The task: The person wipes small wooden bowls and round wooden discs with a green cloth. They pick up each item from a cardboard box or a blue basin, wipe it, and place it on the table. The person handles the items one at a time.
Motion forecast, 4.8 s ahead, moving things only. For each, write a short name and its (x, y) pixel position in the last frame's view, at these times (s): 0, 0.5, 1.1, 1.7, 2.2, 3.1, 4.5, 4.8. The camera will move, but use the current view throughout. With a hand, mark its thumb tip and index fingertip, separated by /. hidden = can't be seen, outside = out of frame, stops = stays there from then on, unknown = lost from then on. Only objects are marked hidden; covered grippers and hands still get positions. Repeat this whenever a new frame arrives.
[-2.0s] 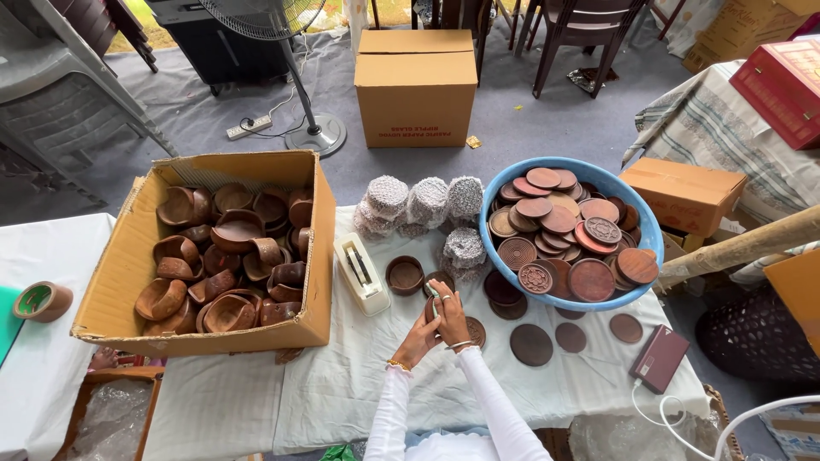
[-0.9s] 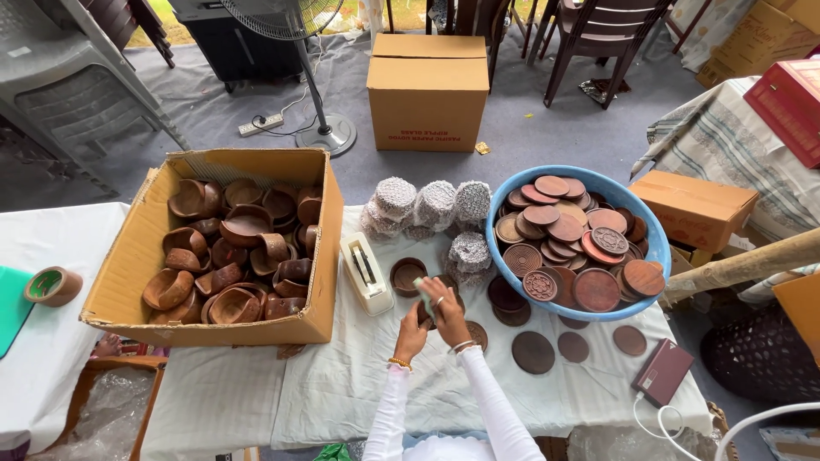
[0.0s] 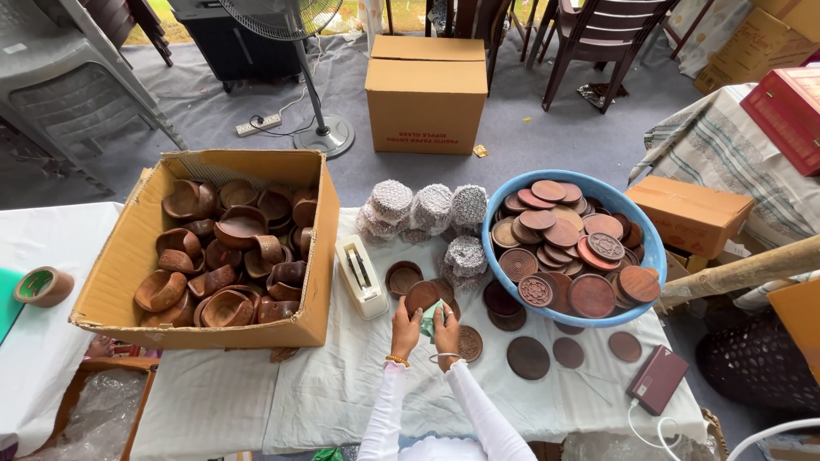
round brown wooden disc: (423, 298) (425, 321) (423, 300) (419, 316) (412, 297) (421, 316) (414, 298) (401, 298)
green cloth: (430, 320) (428, 317) (431, 312) (426, 316) (423, 322) (433, 315) (427, 302) (425, 323)
left hand: (421, 307)/(414, 293) (422, 326)/(423, 308) (419, 300)/(420, 294) (423, 320)/(422, 307) (412, 301)/(407, 293) (425, 312)/(426, 305) (410, 296)/(406, 291) (396, 295)/(390, 295)
right hand: (438, 305)/(437, 298) (427, 307)/(418, 297) (437, 300)/(438, 287) (429, 304)/(423, 292) (428, 308)/(431, 303) (432, 298)/(426, 295) (428, 288)/(430, 278) (422, 309)/(422, 299)

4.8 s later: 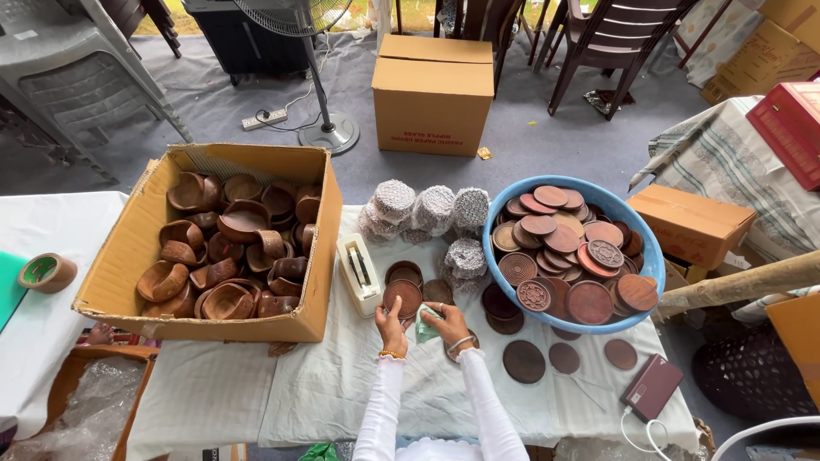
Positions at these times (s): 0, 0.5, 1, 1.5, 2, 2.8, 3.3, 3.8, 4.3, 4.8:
round brown wooden disc: (402, 298) (411, 312) (410, 301) (422, 312) (403, 291) (410, 294) (422, 303) (414, 302) (417, 312) (414, 314)
green cloth: (425, 324) (421, 312) (432, 309) (434, 308) (418, 308) (426, 301) (431, 296) (419, 311) (419, 301) (421, 304)
left hand: (397, 296)/(392, 296) (420, 314)/(415, 299) (405, 303)/(398, 294) (420, 313)/(418, 301) (399, 298)/(391, 293) (410, 298)/(400, 290) (425, 303)/(424, 294) (395, 295)/(412, 290) (405, 297)/(418, 290) (396, 296)/(417, 294)
right hand: (422, 311)/(423, 300) (422, 305)/(421, 285) (433, 305)/(437, 285) (433, 299)/(433, 282) (422, 309)/(431, 291) (428, 293)/(433, 275) (434, 289)/(432, 273) (422, 314)/(419, 293) stops

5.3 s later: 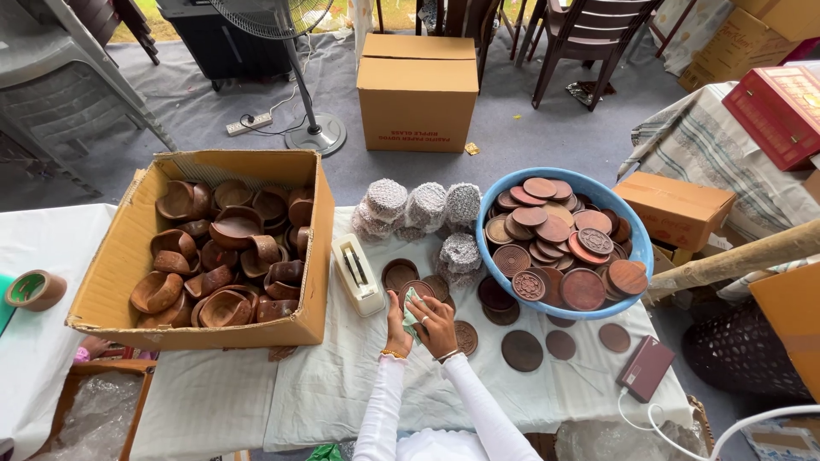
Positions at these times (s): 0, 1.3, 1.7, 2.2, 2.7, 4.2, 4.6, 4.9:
green cloth: (410, 311) (421, 301) (427, 311) (424, 310) (421, 305) (409, 309) (426, 292) (410, 316)
right hand: (412, 321)/(407, 301) (430, 308)/(415, 284) (436, 323)/(418, 302) (431, 321)/(419, 302) (430, 314)/(415, 296) (409, 320)/(407, 298) (427, 295)/(426, 271) (408, 318)/(403, 300)

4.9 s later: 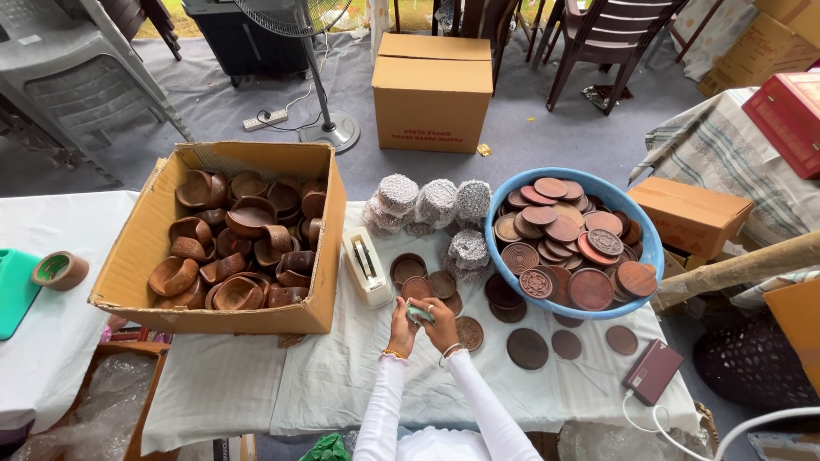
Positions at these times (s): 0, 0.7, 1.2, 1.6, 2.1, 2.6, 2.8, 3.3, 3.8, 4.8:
green cloth: (418, 312) (422, 293) (435, 301) (413, 304) (419, 302) (414, 310) (414, 291) (433, 299) (414, 311) (407, 307)
right hand: (416, 315)/(412, 296) (425, 298)/(415, 282) (433, 302)/(434, 288) (415, 312)/(407, 292) (423, 308)/(416, 289) (415, 311)/(411, 293) (415, 294)/(411, 277) (430, 294)/(437, 285) (415, 309)/(415, 291) (412, 312)/(398, 292)

